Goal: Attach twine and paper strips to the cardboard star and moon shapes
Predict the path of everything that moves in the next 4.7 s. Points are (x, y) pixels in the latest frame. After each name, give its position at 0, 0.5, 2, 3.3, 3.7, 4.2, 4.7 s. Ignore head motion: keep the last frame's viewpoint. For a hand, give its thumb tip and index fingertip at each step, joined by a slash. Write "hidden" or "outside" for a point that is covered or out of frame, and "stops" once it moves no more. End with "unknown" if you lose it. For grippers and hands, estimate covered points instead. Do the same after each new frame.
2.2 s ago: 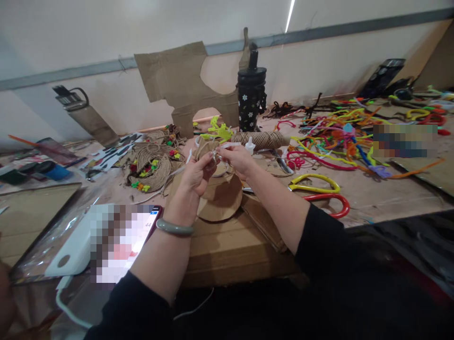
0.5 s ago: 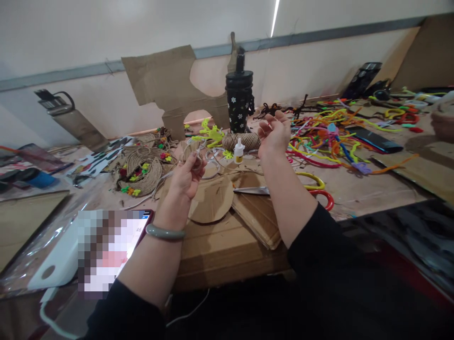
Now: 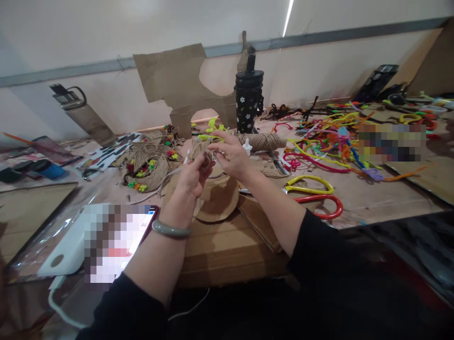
twine-wrapped cardboard star: (201, 154) (200, 155) (207, 156) (210, 151) (212, 150) (216, 151) (212, 159)
left hand: (207, 151)/(206, 154) (203, 149)/(200, 154) (210, 158)/(209, 157) (208, 154)/(204, 152) (202, 146)/(198, 154) (195, 147)/(193, 149) (213, 154)/(208, 153)
right hand: (216, 152)/(205, 152) (210, 156)/(200, 154) (213, 150)/(215, 154) (216, 152)/(216, 154) (219, 147)/(218, 148) (220, 145)/(222, 147) (214, 153)/(213, 152)

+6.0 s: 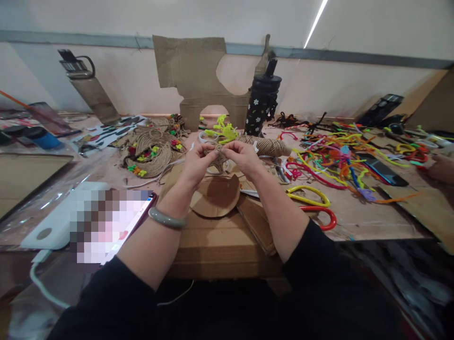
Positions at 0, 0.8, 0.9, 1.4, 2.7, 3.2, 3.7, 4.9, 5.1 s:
twine-wrapped cardboard star: (219, 158) (208, 137) (207, 136) (184, 164) (180, 185) (183, 203) stops
cardboard crescent moon: (223, 203) (223, 203) (223, 203) (217, 215) (212, 224) (213, 228) (231, 200) stops
left hand: (223, 151)/(213, 149) (200, 131)/(195, 129) (200, 133)/(194, 127) (176, 167)/(169, 154) (174, 193)/(181, 184) (190, 227)/(195, 222) (204, 240)/(206, 231) (200, 246)/(201, 238) (200, 244)/(201, 235)
right hand: (222, 149)/(223, 152) (212, 171)/(211, 172) (208, 178)/(208, 179) (198, 201)/(193, 195) (188, 189)/(196, 197) (197, 207)/(202, 208) (199, 208)/(200, 208) (203, 223)/(201, 225) (204, 222)/(201, 223)

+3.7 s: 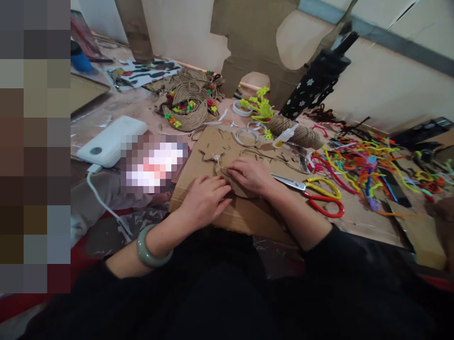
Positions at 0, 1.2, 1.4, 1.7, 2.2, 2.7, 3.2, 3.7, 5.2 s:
length of jute twine: (248, 156) (247, 156) (246, 155) (247, 155) (238, 179) (262, 181) (256, 184) (234, 185) (229, 188)
right hand: (228, 171)/(226, 172) (228, 184)/(224, 186) (229, 184)/(224, 184) (229, 182)/(224, 175) (249, 172)/(248, 175) (299, 180)/(295, 181) (276, 208)/(270, 202) (241, 184)/(238, 184) (234, 190)/(231, 192)

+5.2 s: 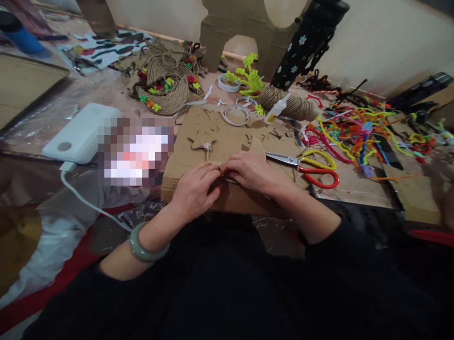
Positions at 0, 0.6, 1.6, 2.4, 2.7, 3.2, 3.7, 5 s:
left hand: (218, 184)/(222, 175) (219, 184)/(223, 177) (219, 185)/(222, 175) (218, 182)/(219, 172) (214, 183)/(215, 173) (213, 182)/(215, 172) (212, 182)/(215, 169) (213, 182)/(216, 174)
right hand: (227, 173)/(223, 175) (223, 167)/(221, 169) (222, 169)/(218, 170) (221, 171)/(218, 170) (221, 171)/(219, 170) (218, 169)/(217, 169) (216, 166)/(218, 167) (214, 165)/(215, 168)

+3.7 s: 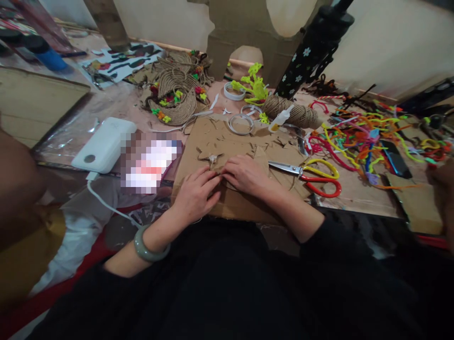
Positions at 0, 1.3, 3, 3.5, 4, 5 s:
small glue bottle with yellow label: (281, 118) (281, 118) (280, 119) (281, 117) (346, 128) (255, 173)
length of jute twine: (220, 175) (220, 176) (232, 172) stops
right hand: (221, 175)/(224, 175) (220, 174)/(220, 176) (276, 125)/(283, 118) (270, 115)/(276, 115) (335, 137)/(325, 135) (253, 183)/(251, 167)

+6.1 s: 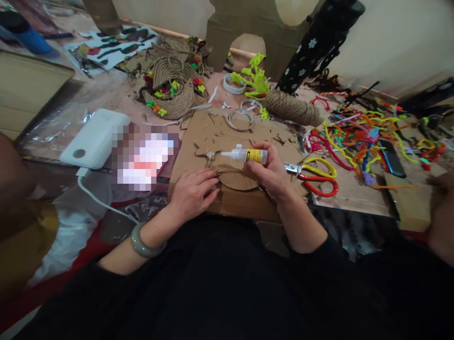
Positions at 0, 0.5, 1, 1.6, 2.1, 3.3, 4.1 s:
small glue bottle with yellow label: (247, 155) (241, 161) (241, 160) (242, 160) (240, 164) (231, 160) (234, 159)
left hand: (216, 188)/(219, 182) (218, 190)/(220, 177) (219, 187)/(219, 178) (215, 172)/(217, 174) (213, 180)/(215, 182) (217, 188)/(217, 183) (217, 188)/(216, 183)
right hand: (245, 163)/(252, 149) (240, 165)/(243, 152) (240, 164)/(244, 152) (241, 164)/(244, 152) (240, 167)/(241, 147) (227, 166)/(229, 147) (231, 163)/(237, 151)

